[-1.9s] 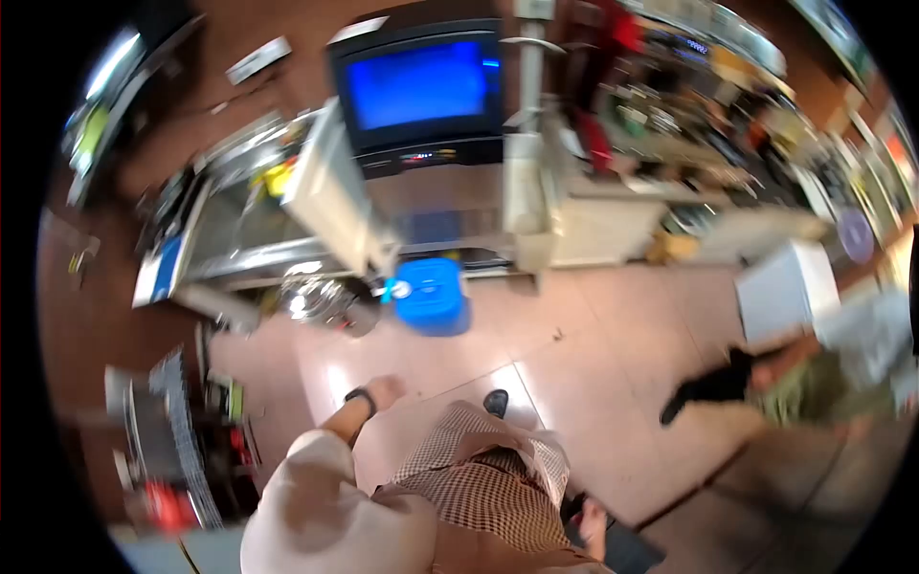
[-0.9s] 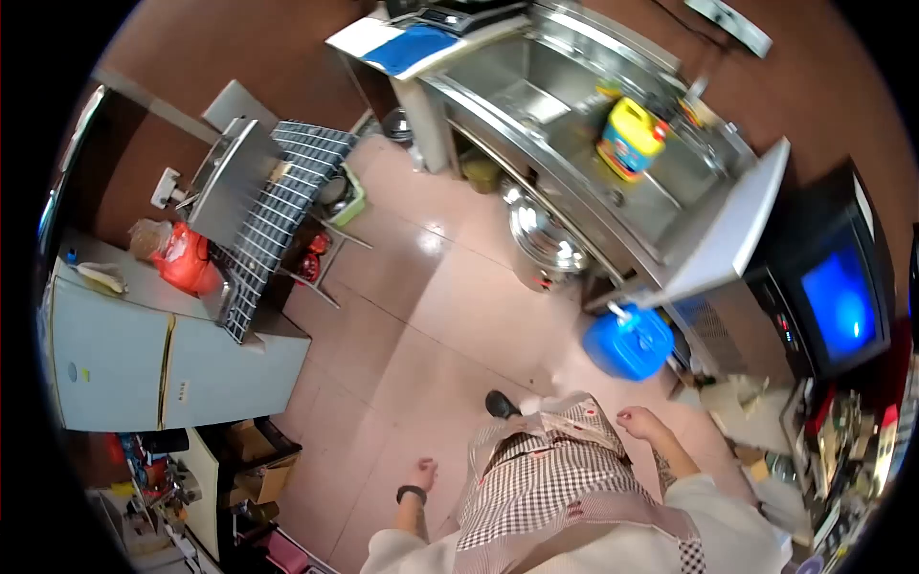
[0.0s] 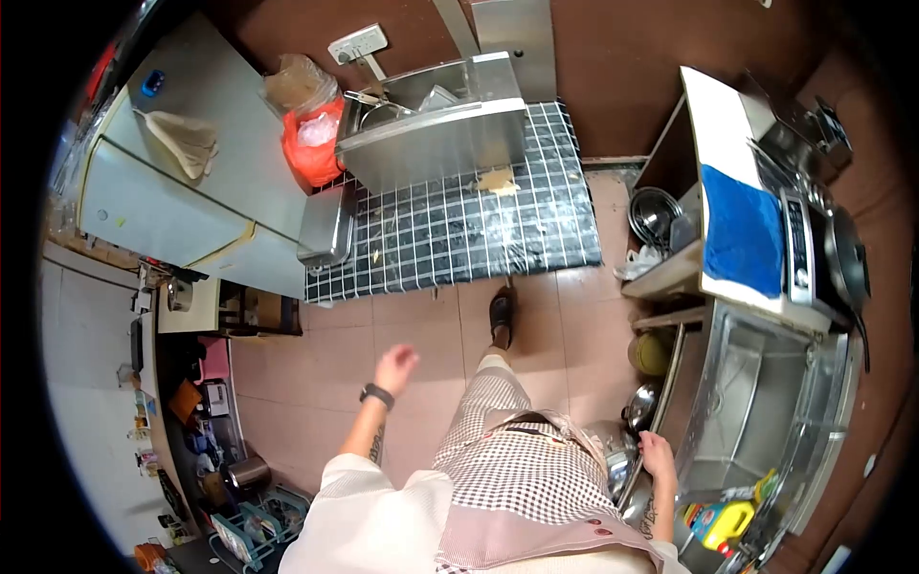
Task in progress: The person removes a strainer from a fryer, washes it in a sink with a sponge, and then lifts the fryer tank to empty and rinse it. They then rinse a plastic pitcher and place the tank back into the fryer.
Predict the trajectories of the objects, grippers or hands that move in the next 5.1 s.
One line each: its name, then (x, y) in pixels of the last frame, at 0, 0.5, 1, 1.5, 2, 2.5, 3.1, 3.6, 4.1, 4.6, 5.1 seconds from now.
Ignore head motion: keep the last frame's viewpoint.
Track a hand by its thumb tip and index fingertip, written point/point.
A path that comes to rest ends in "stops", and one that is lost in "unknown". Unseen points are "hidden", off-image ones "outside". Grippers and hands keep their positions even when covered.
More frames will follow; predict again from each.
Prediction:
mesh strainer with wooden handle: hidden (383, 69) (383, 69) (393, 71) (368, 37) (375, 63) (367, 69) (373, 62) (423, 59) (842, 371) (760, 400)
mesh strainer with wooden handle: (435, 102) (434, 94) (428, 62) (428, 72) (406, 26) (401, 31) (398, 47) (402, 49) (462, 48) (827, 410) (746, 436)
left hand: (416, 358)/(411, 350) (380, 78)/(351, 80) (403, 55)/(374, 35) (405, 52)/(404, 51) (366, 4)/(367, 7) (304, 25)/(309, 36) (318, 40)/(321, 51) (328, 34)/(328, 46) outside (842, 360)/(837, 356) (749, 432)/(760, 430)
right hand: (644, 436)/(641, 439) (617, 288)/(618, 290) (617, 290)/(616, 294) (607, 307)/(604, 312) (607, 316)/(605, 322) (605, 339)/(600, 346) (611, 342)/(606, 349) (605, 355)/(600, 361) (619, 389)/(616, 395) (772, 443)/(776, 441) (769, 433)/(769, 432)

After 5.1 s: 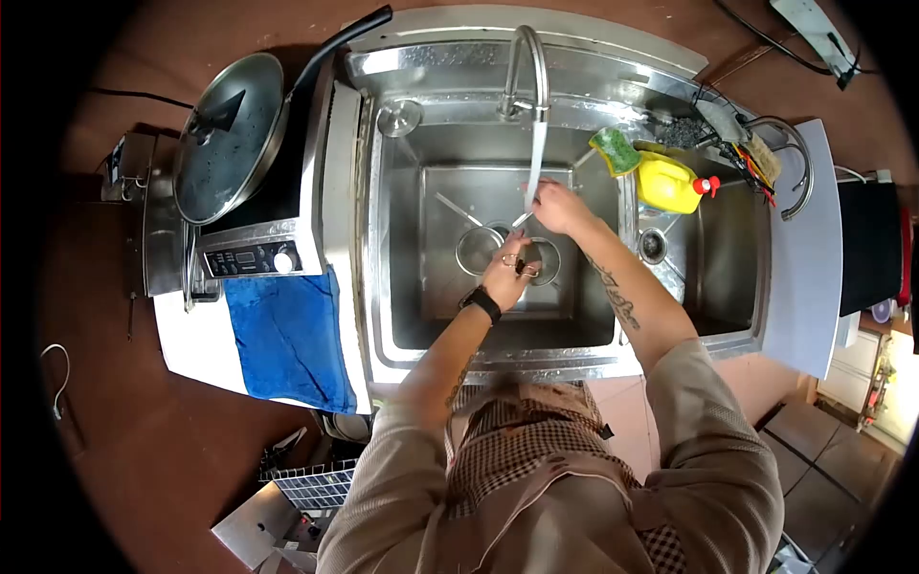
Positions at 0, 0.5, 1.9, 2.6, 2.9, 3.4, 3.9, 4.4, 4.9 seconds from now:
mesh strainer with wooden handle: (481, 251) (483, 247) (514, 185) (520, 190) (529, 200) (554, 203) (536, 171) (549, 181) (513, 178)
mesh strainer with wooden handle: (538, 263) (541, 260) (519, 299) stops
left hand: (532, 264)/(527, 242) (512, 252)/(518, 256) (500, 278)/(484, 270) (524, 292)/(506, 270) (515, 290)/(501, 263) (509, 298)/(505, 273) (526, 228)/(512, 232) (536, 194)/(547, 196) (503, 261)/(496, 270)
right hand: (531, 200)/(529, 189) (501, 145)/(497, 157) (533, 133)/(547, 139) (524, 163)/(540, 141) (524, 179)/(514, 162) (516, 215)/(522, 208) (516, 175)/(518, 176) (701, 114)/(721, 113) (738, 119)/(741, 105)

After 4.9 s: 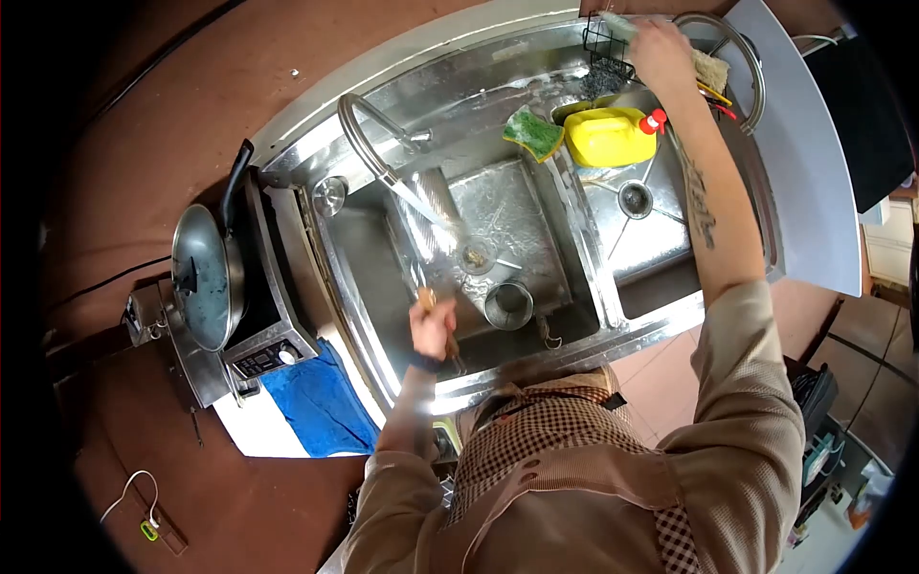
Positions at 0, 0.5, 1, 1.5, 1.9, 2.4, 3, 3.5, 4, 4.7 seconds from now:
mesh strainer with wooden handle: (428, 220) (429, 226) (429, 250) (388, 297) (408, 298) (438, 299) (374, 307) (442, 309) (409, 316) (314, 324)
gray-green scouring pad: (619, 27) (621, 205) (649, 196) (649, 137) (649, 143) (560, 192) (376, 291) (402, 310) (381, 295) (438, 291)
left hand: (448, 299)/(443, 309) (446, 312)/(444, 322) (443, 332)/(434, 323) (420, 378)/(410, 379) (440, 378)/(429, 379) (455, 374)/(444, 380) (408, 373)/(410, 377) (440, 379)/(427, 374) (422, 377)/(408, 374) (340, 400)/(350, 416)
right hand: (636, 39)/(634, 21) (635, 212)/(624, 188) (656, 190)/(648, 176) (660, 106)/(639, 111) (658, 116)/(640, 120) (552, 182)/(554, 193) (392, 322)/(369, 316) (401, 312)/(418, 304) (390, 302)/(388, 284) (430, 279)/(431, 268)

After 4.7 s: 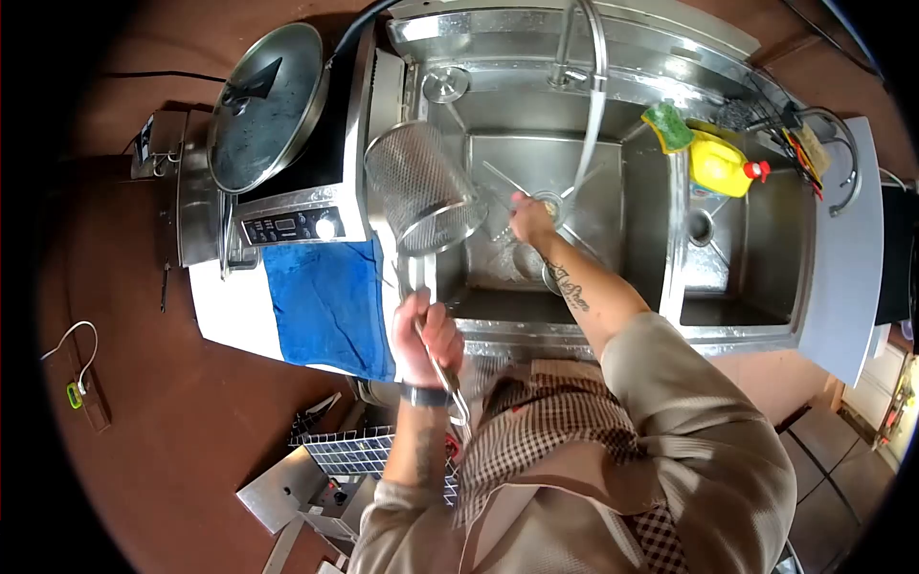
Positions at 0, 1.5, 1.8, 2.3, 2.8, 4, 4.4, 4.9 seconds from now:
mesh strainer with wooden handle: (421, 189) (515, 194) (515, 184) (498, 176) (482, 203) (503, 178) (488, 154) (485, 189)
gray-green scouring pad: (517, 227) (522, 178) (512, 189) (495, 211) hidden hidden hidden hidden
left hand: (410, 295)/(415, 319) (500, 261)/(492, 278) (510, 254)/(506, 274) (442, 234)/(477, 232) (452, 201)/(483, 190) (470, 185)/(484, 171) (452, 171)/(489, 160) (446, 192)/(471, 180)
right hand: (512, 211)/(514, 202) (515, 236)/(513, 204) (526, 232)/(519, 194) (497, 225)/(499, 207) (504, 266)/(496, 244) (494, 232)/(484, 206) (495, 213)/(484, 191) (474, 207)/(468, 205)

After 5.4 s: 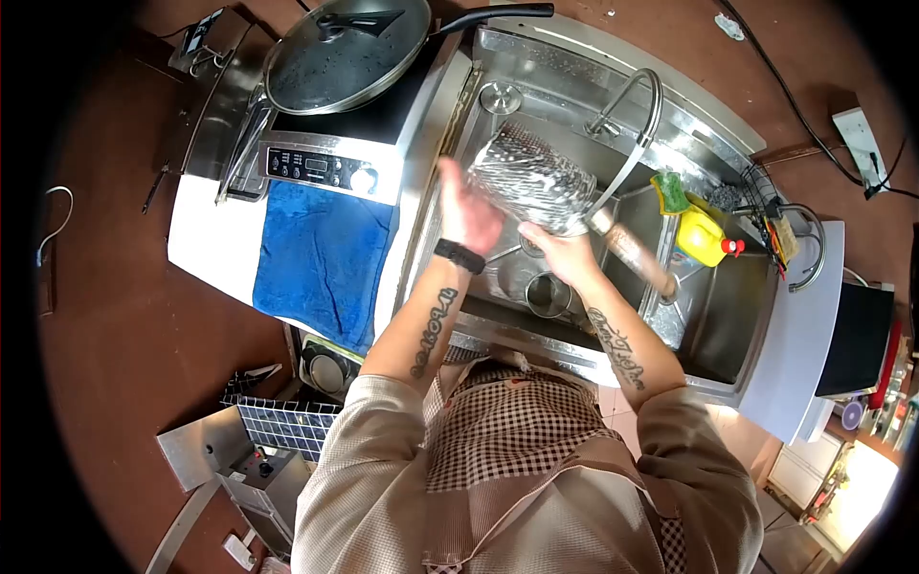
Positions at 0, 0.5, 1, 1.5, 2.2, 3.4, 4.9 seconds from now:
mesh strainer with wooden handle: (533, 181) (540, 229) (544, 235) (567, 233) (586, 241) (565, 276) (548, 301)
gray-green scouring pad: hidden (596, 237) (600, 231) (605, 224) (637, 209) (606, 246) (602, 246)
left hand: (442, 158)/(500, 151) (480, 186)/(499, 189) (520, 198)/(527, 220) (537, 208)/(546, 230) (549, 235)/(570, 236) (533, 224)/(548, 240) (539, 236)/(535, 264)
right hand: (522, 230)/(519, 209) (578, 243)/(592, 212) (565, 240)/(557, 219) (604, 253)/(605, 225) (646, 214)/(643, 197) (604, 251)/(605, 257) (590, 250)/(595, 244)

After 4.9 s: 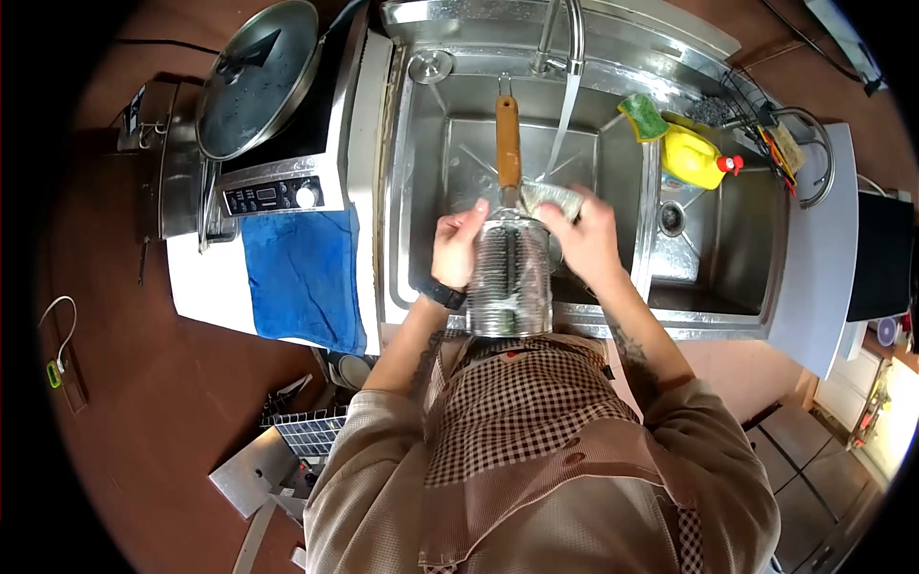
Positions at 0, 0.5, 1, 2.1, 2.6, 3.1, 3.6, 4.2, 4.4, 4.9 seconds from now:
mesh strainer with wooden handle: (508, 273) (513, 293) (512, 277) (517, 284) (482, 233) (505, 238) (577, 191) (565, 147) (570, 147) (538, 142)
gray-green scouring pad: (553, 199) (523, 237) (520, 243) (537, 208) (540, 197) (644, 150) (695, 127) (750, 104) stops
left hand: (482, 205)/(485, 236) (496, 213)/(490, 250) (482, 209)/(480, 244) (489, 215)/(479, 261) (524, 215)/(506, 230) (517, 192)/(488, 206) (553, 162)/(553, 168) (528, 138)/(542, 136) (520, 147)/(537, 142) (514, 146)/(533, 146)
right hand: (538, 208)/(546, 199) (523, 277)/(522, 246) (524, 261)/(516, 227) (525, 220)/(516, 206) (538, 172)/(536, 193) (634, 151)/(650, 147) (727, 91)/(738, 80) (553, 119)/(556, 114) (620, 88)/(629, 77) (536, 107)/(542, 94)

